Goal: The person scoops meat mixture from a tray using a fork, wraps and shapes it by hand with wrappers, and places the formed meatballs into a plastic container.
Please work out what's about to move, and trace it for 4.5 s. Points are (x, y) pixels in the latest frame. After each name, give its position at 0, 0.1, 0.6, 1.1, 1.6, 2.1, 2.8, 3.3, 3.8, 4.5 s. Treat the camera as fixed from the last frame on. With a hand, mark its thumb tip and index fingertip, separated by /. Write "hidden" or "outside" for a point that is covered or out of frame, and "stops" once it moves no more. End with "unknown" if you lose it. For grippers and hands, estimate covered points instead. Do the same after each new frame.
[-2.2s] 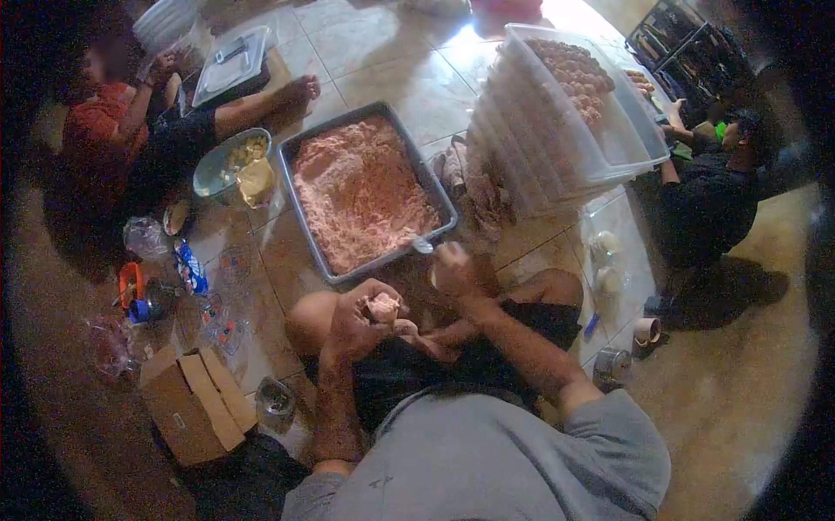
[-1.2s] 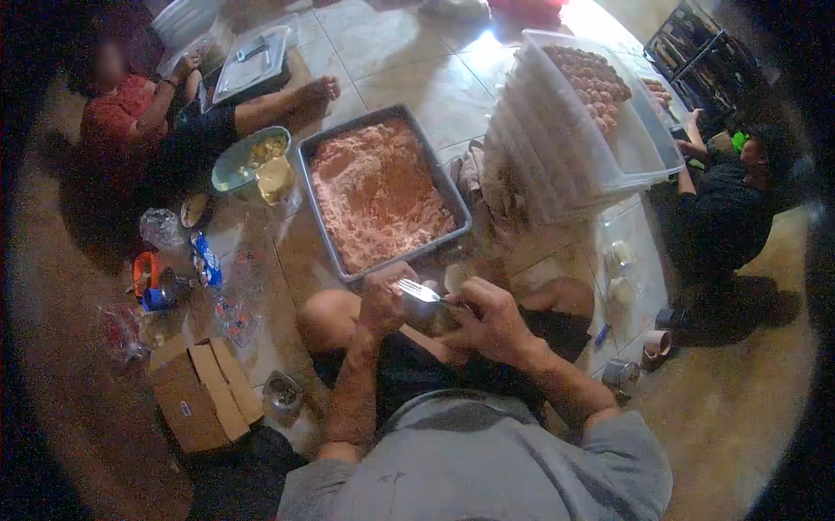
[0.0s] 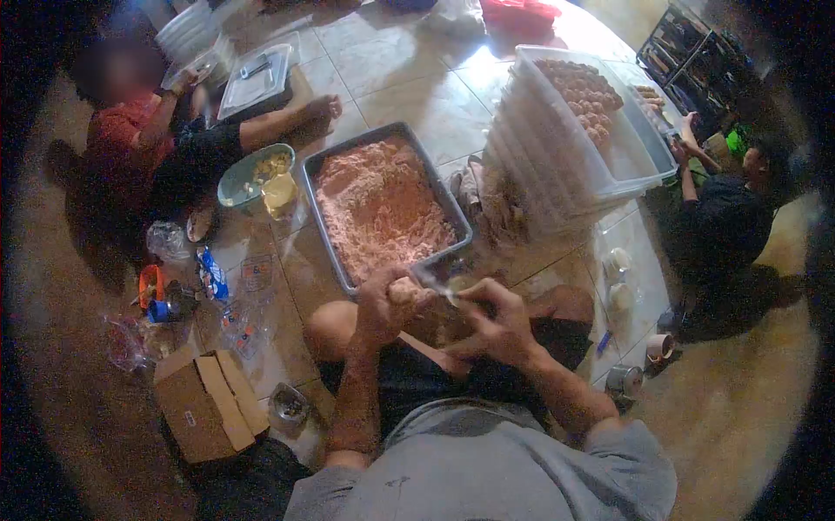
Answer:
metal fork: (440, 289) (440, 298) (566, 272) (570, 261) (573, 260) (573, 276) (621, 138) (562, 115) (428, 179) hidden
wrapped pink meatball: (403, 290) (411, 287) (506, 231) (579, 168) (617, 134) stops
left hand: (425, 292)/(412, 282) (433, 288)/(418, 284) (529, 252)/(522, 220) (640, 142)/(644, 133) (613, 143)/(621, 141) (512, 187)/(509, 190) (447, 292)/(439, 286) (458, 292)/(450, 283) (459, 291)/(455, 294) (470, 303)/(470, 303)
right hand: (461, 308)/(462, 299) (454, 316)/(455, 308) (566, 268)/(564, 260) (574, 277)/(572, 277) (577, 275)/(574, 271) (580, 281)/(577, 276) (632, 140)/(632, 135) (577, 128)/(579, 124) (438, 184)/(437, 177) (409, 202)/(409, 191)

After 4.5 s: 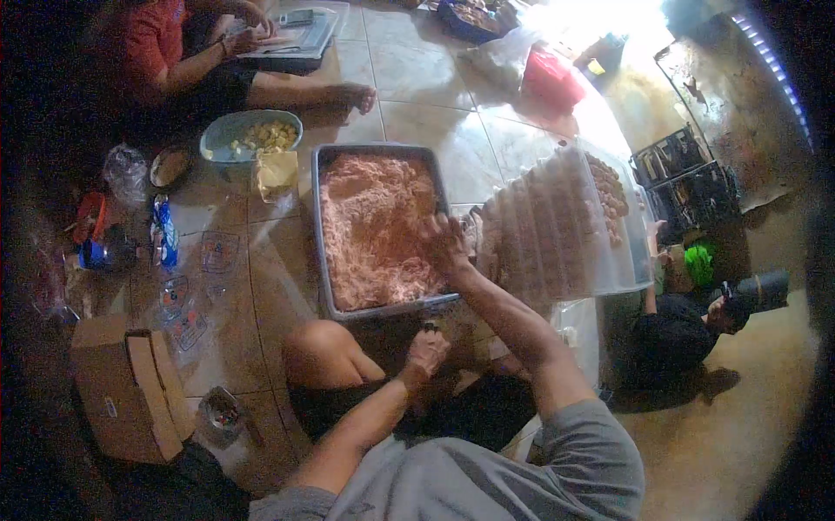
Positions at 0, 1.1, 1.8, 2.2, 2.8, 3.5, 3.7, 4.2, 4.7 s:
metal fork: hidden (446, 272) (453, 329) (443, 350) (471, 341) (470, 350) (479, 335) (462, 347) (454, 365)
wrapped pink meatball: hidden hidden (439, 314) (411, 318) (440, 337) (453, 323) (463, 332) (446, 330) (436, 343)
left hand: (438, 349)/(439, 349) (463, 332)/(458, 322) (393, 275)/(457, 277) (370, 285)/(427, 289) (418, 290)/(458, 303) (471, 332)/(462, 312) (490, 341)/(473, 321) (481, 346)/(457, 335) (456, 351)/(444, 336)
right hand: (419, 237)/(421, 225) (458, 282)/(455, 273) (466, 341)/(466, 332) (463, 364)/(466, 355) (486, 345)/(483, 341) (476, 361)/(471, 350) (489, 356)/(489, 340) (472, 366)/(469, 349) (462, 377)/(454, 369)

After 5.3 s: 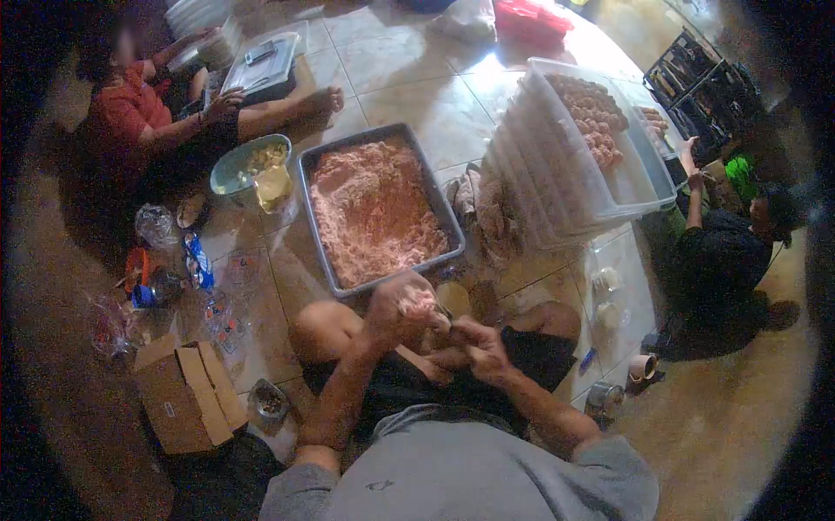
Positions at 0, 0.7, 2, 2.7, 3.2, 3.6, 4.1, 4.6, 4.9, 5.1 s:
metal fork: (446, 315) (432, 300) (463, 290) (437, 309) (419, 248) (414, 247) (456, 282) (455, 293) (436, 289) (422, 290)
wrapped pink meatball: (416, 303) (402, 284) (411, 298) (423, 305) (425, 337) (401, 322) (393, 295) (404, 303) (410, 292) (405, 289)
left hand: (434, 303)/(427, 297) (433, 293)/(408, 283) (432, 299)/(421, 285) (431, 301)/(418, 292) (448, 357)/(434, 342) (431, 340)/(417, 319) (422, 297)/(416, 290) (423, 301)/(420, 290) (426, 290)/(414, 283) (426, 290)/(415, 273)
right hand: (456, 346)/(444, 333) (445, 318)/(442, 311) (480, 313)/(477, 306) (460, 317)/(459, 310) (429, 241)/(426, 233) (429, 248)/(426, 240) (478, 297)/(488, 292) (479, 309)/(487, 301) (464, 299)/(471, 297) (447, 298)/(456, 294)

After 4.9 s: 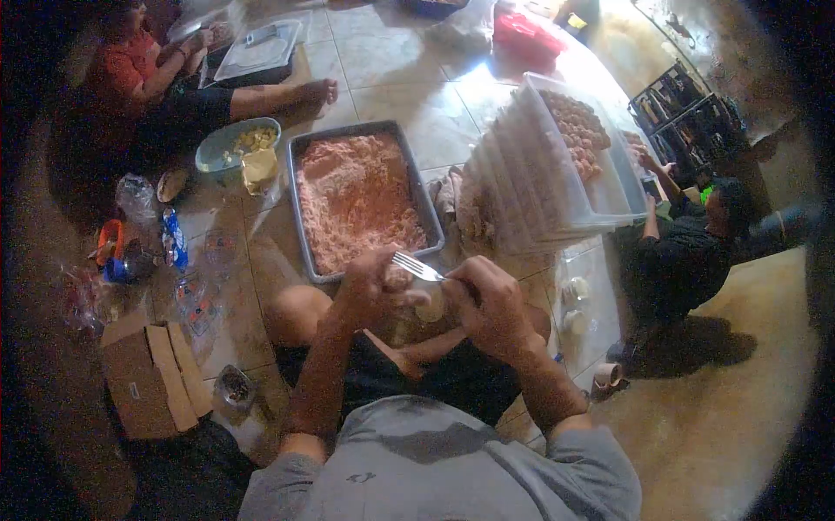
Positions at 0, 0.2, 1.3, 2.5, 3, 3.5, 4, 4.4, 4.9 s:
metal fork: (425, 272) (409, 274) hidden (495, 285) (346, 239) (368, 234) (365, 235) (396, 227) (447, 214)
wrapped pink meatball: (397, 276) (391, 274) (611, 144) hidden hidden hidden hidden hidden hidden
left hand: (414, 274)/(400, 269) (412, 275)/(401, 260) (608, 149)/(608, 138) (439, 294)/(438, 285) (427, 312)/(428, 306) (442, 308)/(440, 298) (454, 293)/(453, 285) (456, 305)/(456, 305) (373, 213)/(416, 206)
right hand: (452, 283)/(459, 282) (434, 283)/(442, 281) (509, 314)/(504, 317) (503, 298)/(502, 292) (370, 236)/(356, 210) (375, 231)/(375, 230) (376, 236)/(367, 225) (408, 229)/(404, 226) (466, 229)/(463, 222)

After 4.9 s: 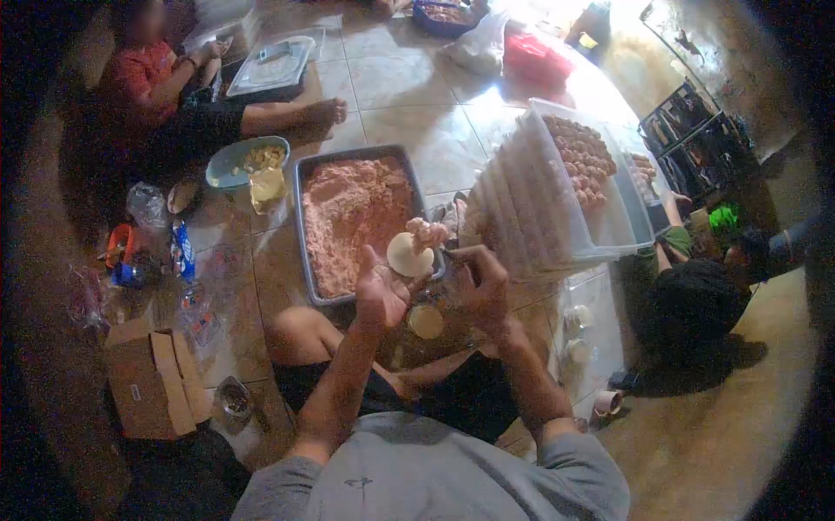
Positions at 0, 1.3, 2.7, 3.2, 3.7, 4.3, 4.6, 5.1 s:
metal fork: (442, 247) (422, 302) (428, 298) (435, 292) (435, 301) (438, 304) (429, 325) (440, 322)
wrapped pink meatball: (411, 254) (395, 304) (385, 305) (392, 307) (397, 291) (378, 299) (388, 306) (378, 306)
left hand: (370, 244)/(413, 237) (346, 266)/(410, 278) (358, 266)/(400, 277) (408, 318)/(407, 298) (426, 310)/(414, 294) (413, 315)/(390, 302) (422, 318)/(399, 302) (402, 318)/(391, 297)
right hand: (461, 263)/(458, 256) (447, 325)/(446, 304) (443, 318)/(447, 312) (446, 306)/(442, 297) (450, 318)/(446, 308) (445, 329)/(442, 316) (435, 339)/(423, 338) (442, 347)/(436, 338)

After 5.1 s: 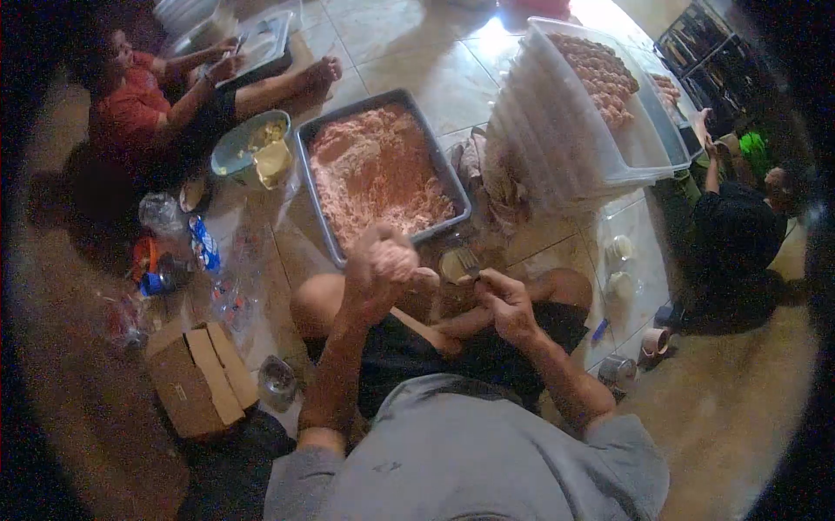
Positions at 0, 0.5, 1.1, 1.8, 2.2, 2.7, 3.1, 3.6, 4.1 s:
metal fork: (470, 267) (459, 271) (452, 265) (437, 246) (446, 253) (438, 273) (430, 269) (446, 255) (455, 248)
wrapped pink meatball: (394, 260) (401, 254) (405, 250) (397, 266) (378, 270) (406, 268) (410, 265) stops
left hand: (421, 270)/(408, 248) (434, 276)/(414, 239) (433, 270)/(417, 251) (414, 268)/(406, 256) (406, 287)/(397, 272) (427, 267)/(413, 264) (433, 270)/(421, 258) (433, 284)/(418, 268) (430, 259)/(417, 255)
right hand: (474, 294)/(467, 285) (468, 298)/(458, 286) (470, 291)/(467, 268) (459, 264)/(457, 251) (463, 271)/(462, 266) (472, 284)/(472, 275) (459, 288)/(455, 272) (477, 270)/(477, 262) (478, 271)/(480, 262)

